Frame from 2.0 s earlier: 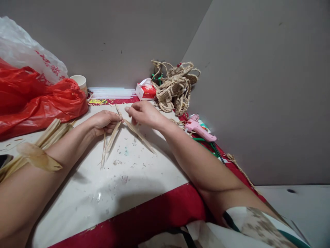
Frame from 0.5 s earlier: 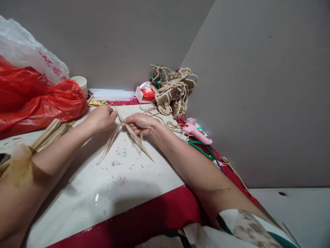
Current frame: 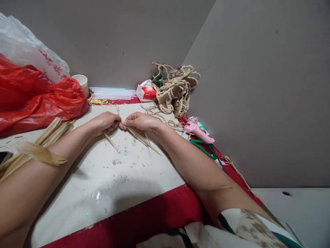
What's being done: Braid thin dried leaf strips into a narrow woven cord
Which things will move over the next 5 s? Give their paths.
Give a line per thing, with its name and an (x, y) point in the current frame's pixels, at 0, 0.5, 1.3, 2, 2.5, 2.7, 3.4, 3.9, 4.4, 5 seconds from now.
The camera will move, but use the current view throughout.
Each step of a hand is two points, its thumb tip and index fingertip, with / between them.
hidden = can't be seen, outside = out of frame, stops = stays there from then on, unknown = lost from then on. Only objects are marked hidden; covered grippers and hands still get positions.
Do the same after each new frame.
left hand: (124, 122)/(121, 126) (124, 125)/(121, 127) (128, 123)/(120, 123) (118, 124)/(117, 130) (125, 138)/(122, 144) (117, 118)/(119, 122) (124, 126)/(123, 130) (126, 126)/(119, 127) (128, 123)/(125, 127) (122, 130)/(119, 132)

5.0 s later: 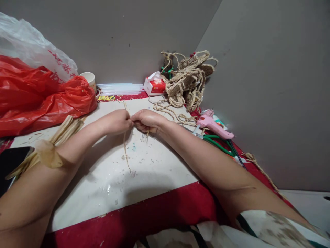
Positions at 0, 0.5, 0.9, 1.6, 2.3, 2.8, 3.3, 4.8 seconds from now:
braided dried leaf cord: (130, 118) (131, 117) (131, 119) (131, 124) (127, 119) (124, 114) (124, 114) (127, 116)
wide dried leaf strip: (49, 154) (49, 154) (49, 154) (49, 154) (67, 165) (141, 153) (125, 158) (147, 159)
left hand: (130, 126)/(127, 128) (130, 114)/(126, 121) (135, 118)/(133, 125) (133, 124)/(131, 126) unknown
right hand: (130, 121)/(136, 122) (132, 119)/(136, 120) (131, 123)/(136, 125) (140, 124)/(142, 127) (36, 158)/(37, 153) (130, 140)/(136, 138) (128, 136)/(135, 134) (135, 129)/(138, 134)

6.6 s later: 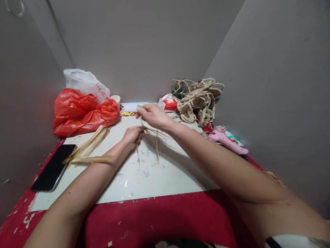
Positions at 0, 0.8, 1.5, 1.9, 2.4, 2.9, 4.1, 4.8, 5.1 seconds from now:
left hand: (144, 125)/(145, 127) (148, 130)/(148, 130) (149, 131)/(149, 131) (149, 131)/(148, 132) (149, 131)/(148, 131) (151, 131)/(147, 130) (148, 130)/(147, 130) (148, 130)/(144, 129) (147, 132)/(148, 131)
right hand: (136, 110)/(136, 120) (150, 131)/(154, 136) (152, 129)/(149, 127) (150, 130)/(152, 131) (150, 130)/(152, 132) (151, 132)/(153, 135) (148, 122)/(151, 131) (143, 128)/(152, 133) (146, 130)/(150, 134)

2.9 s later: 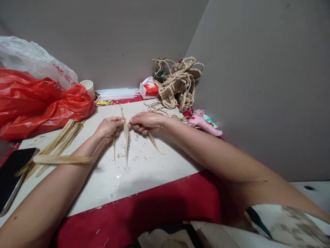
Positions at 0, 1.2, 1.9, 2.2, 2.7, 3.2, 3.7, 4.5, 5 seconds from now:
left hand: (129, 122)/(124, 122) (125, 122)/(125, 122) (125, 121)/(121, 121) (125, 124)/(126, 122) (129, 131)/(130, 125) (124, 124)/(125, 126) (128, 127)/(128, 130) (128, 127)/(126, 129) (127, 127)/(121, 129)
right hand: (129, 123)/(131, 127) (124, 113)/(128, 123) (120, 120)/(130, 125) (124, 122)/(128, 126) (123, 125)/(130, 125) (125, 125)/(125, 126) (128, 127)/(129, 131) (131, 126)/(133, 131) (127, 129)/(127, 135)

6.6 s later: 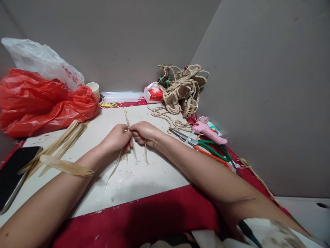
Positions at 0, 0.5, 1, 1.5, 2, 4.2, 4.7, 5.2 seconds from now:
braided dried leaf cord: (128, 125) (129, 125) (129, 127) (129, 127) (128, 124) (121, 140) (127, 127) (124, 125)
wide dried leaf strip: (67, 167) (67, 167) (67, 167) (67, 167) (67, 167) (119, 145) (143, 162) (134, 164)
left hand: (133, 135)/(136, 138) (127, 127)/(128, 128) (129, 129)/(130, 134) (130, 130)/(127, 134) (131, 129)/(125, 133) (130, 127)/(132, 132) (133, 131)/(130, 137) (131, 132)/(128, 134)

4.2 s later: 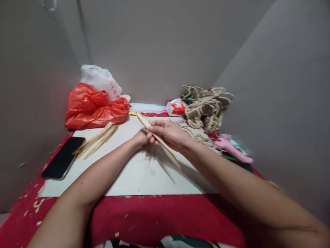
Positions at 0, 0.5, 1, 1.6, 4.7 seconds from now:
braided dried leaf cord: (148, 141) (156, 131) (153, 128) (157, 131) (153, 133)
wide dried leaf strip: (159, 140) (170, 161) (162, 161) (146, 161) (104, 155)
right hand: (147, 129)/(149, 130) (162, 148)/(162, 146) (157, 146)/(161, 149) (160, 141)/(163, 145) (149, 127)/(148, 130)

